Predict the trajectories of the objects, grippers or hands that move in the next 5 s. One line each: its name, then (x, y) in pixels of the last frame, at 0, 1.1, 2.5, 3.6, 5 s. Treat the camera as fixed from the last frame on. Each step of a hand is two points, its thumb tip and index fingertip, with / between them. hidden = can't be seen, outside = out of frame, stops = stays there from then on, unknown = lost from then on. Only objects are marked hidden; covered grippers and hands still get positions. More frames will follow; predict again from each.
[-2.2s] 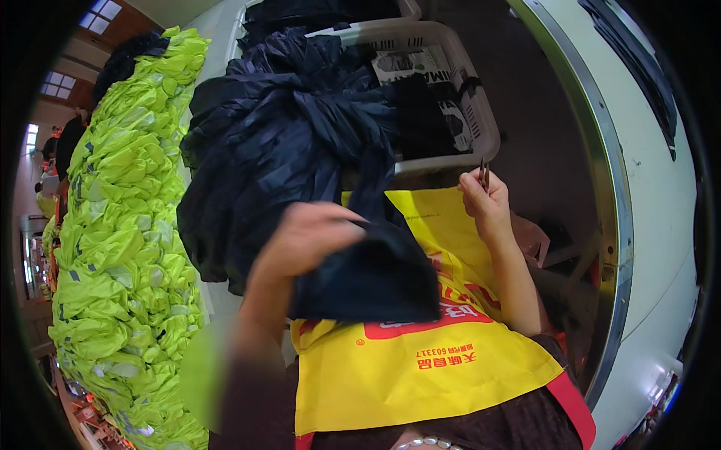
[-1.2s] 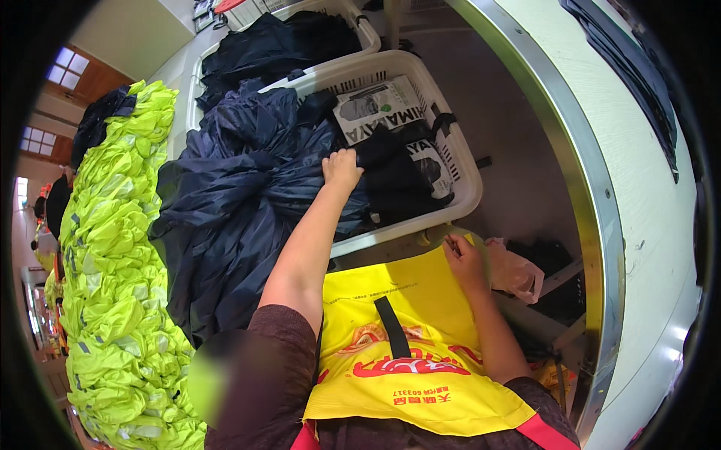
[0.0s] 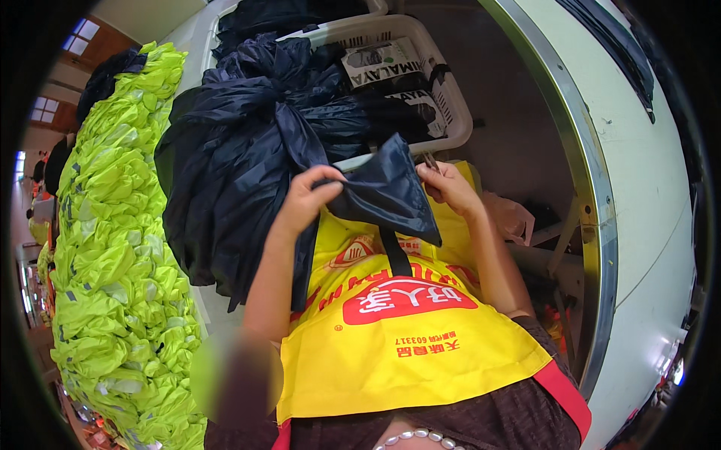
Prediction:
small metal thread snips: (431, 165) (461, 167) (439, 209) (419, 216) (447, 175)
navy fabric sleeve: (375, 191) (383, 204) (383, 228) (386, 232) (174, 154)
left hand: (340, 189)/(344, 184) (341, 202)/(347, 192) (378, 213)/(391, 210) (381, 209)/(397, 209) (340, 100)/(338, 93)
right hand: (422, 165)/(418, 179) (443, 168)/(437, 177) (417, 210)/(417, 202) (420, 228)/(419, 200) (441, 180)/(447, 173)

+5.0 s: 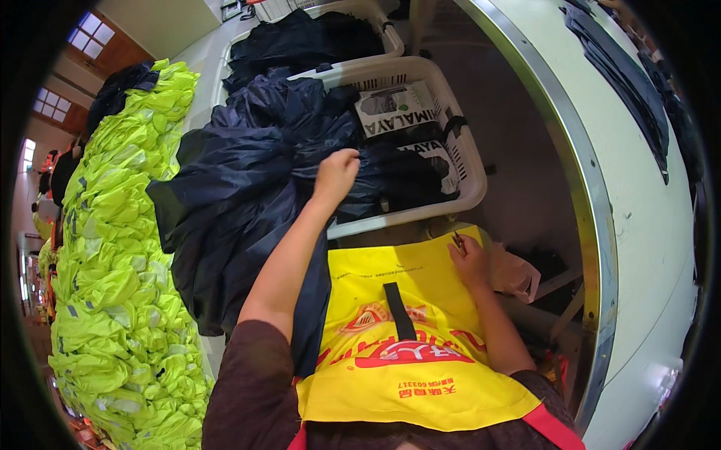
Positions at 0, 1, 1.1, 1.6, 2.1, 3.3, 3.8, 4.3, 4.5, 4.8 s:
small metal thread snips: (458, 242) (404, 213) (412, 220) (451, 307) (465, 304) (437, 283) (420, 308) (433, 278) (434, 291) (452, 308)
navy fabric sleeve: (363, 177) (385, 275) (400, 284) (377, 274) (374, 308) (383, 327) (380, 329) (384, 324) (389, 330) (388, 319)
left hand: (353, 162)/(352, 152) (376, 268)/(376, 239) (379, 273)/(383, 254) (351, 266)/(352, 252) (337, 313)/(331, 300) (368, 302)/(378, 295) (365, 299)/(383, 292) (375, 306)/(387, 297) (397, 309)/(399, 293) (384, 287)/(388, 281)
right hand: (452, 247)/(458, 239) (412, 190)/(388, 193) (414, 203)/(392, 205) (438, 318)/(436, 294) (447, 313)/(449, 289) (416, 299)/(422, 276) (393, 306)/(399, 296) (404, 289)/(409, 286) (403, 298)/(409, 292) (452, 293)/(422, 310)

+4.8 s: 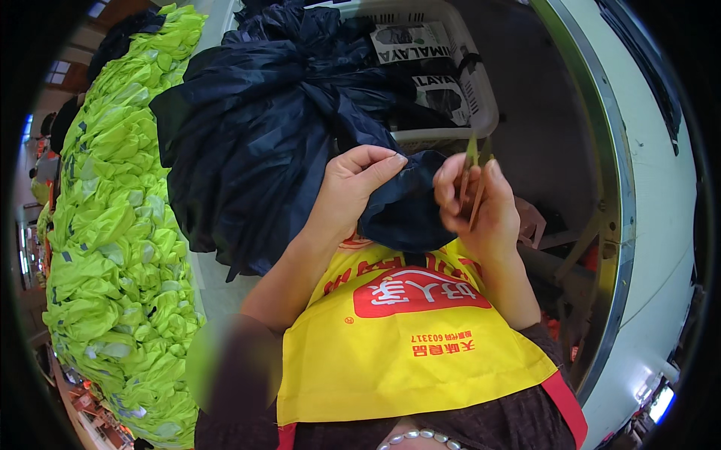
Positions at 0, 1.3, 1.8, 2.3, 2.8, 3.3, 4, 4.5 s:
small metal thread snips: (474, 180) (421, 192) (442, 150) (467, 162) (485, 208) (443, 207) (457, 192) (455, 168)
navy fabric sleeve: (400, 202) (423, 178) (392, 198) (399, 197) (394, 190) (378, 193) (157, 95) (197, 195)
left hand: (398, 164)/(402, 158) (393, 166)/(399, 158) (321, 152)/(328, 152) (374, 223)/(373, 185) (363, 209)/(374, 204) (336, 199)/(346, 180) (111, 135)/(116, 123) (142, 250)/(146, 246)
right hand: (474, 163)/(441, 181) (428, 180)/(412, 203) (428, 163)/(433, 151) (444, 161)/(448, 157) (467, 192)/(470, 187) (443, 203)/(442, 192) (427, 194)/(433, 191) (448, 173)/(451, 171)

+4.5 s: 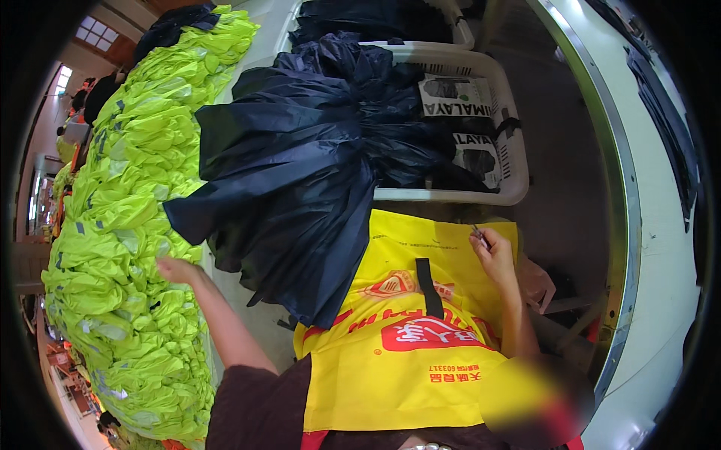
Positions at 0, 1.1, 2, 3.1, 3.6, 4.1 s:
small metal thread snips: (480, 236) hidden (443, 304) (508, 240) (480, 231) (480, 235)
navy fabric sleeve: hidden (458, 151) (410, 260) (431, 264) (432, 272) (427, 275)
left hand: (161, 258)/(166, 255) (432, 150)/(433, 140) (397, 227)/(400, 225) (393, 226)/(402, 230) (400, 253)/(411, 242) (414, 241)/(422, 246)
right hand: (473, 240)/(476, 238) (513, 217)/(511, 215) (413, 310)/(416, 266) (487, 254)/(482, 254) (462, 238)/(456, 242) (459, 242)/(456, 248)

